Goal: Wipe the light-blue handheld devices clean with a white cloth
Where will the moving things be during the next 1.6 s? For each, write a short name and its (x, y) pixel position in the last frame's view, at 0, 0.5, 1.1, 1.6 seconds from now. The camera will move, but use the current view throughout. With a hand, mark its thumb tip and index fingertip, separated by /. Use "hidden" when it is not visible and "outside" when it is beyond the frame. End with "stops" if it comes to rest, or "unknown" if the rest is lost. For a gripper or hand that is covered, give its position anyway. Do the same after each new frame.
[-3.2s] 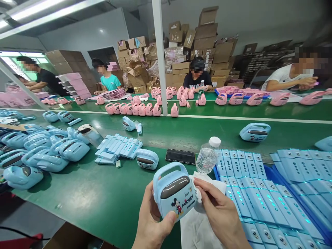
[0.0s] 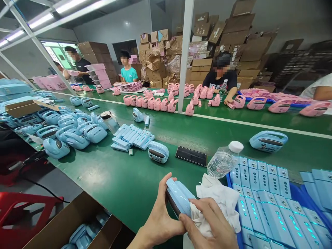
light-blue Mickey handheld speaker: (180, 197) (178, 197) (175, 196) (172, 197)
white wiping cloth: (201, 216) (191, 215) (190, 212) (195, 211)
left hand: (187, 225)/(171, 177) (174, 210)/(180, 197) (171, 204)/(175, 194) (162, 197)/(166, 189)
right hand: (186, 212)/(187, 205) (181, 212)/(180, 209) (178, 211)/(177, 203) (185, 199)/(186, 196)

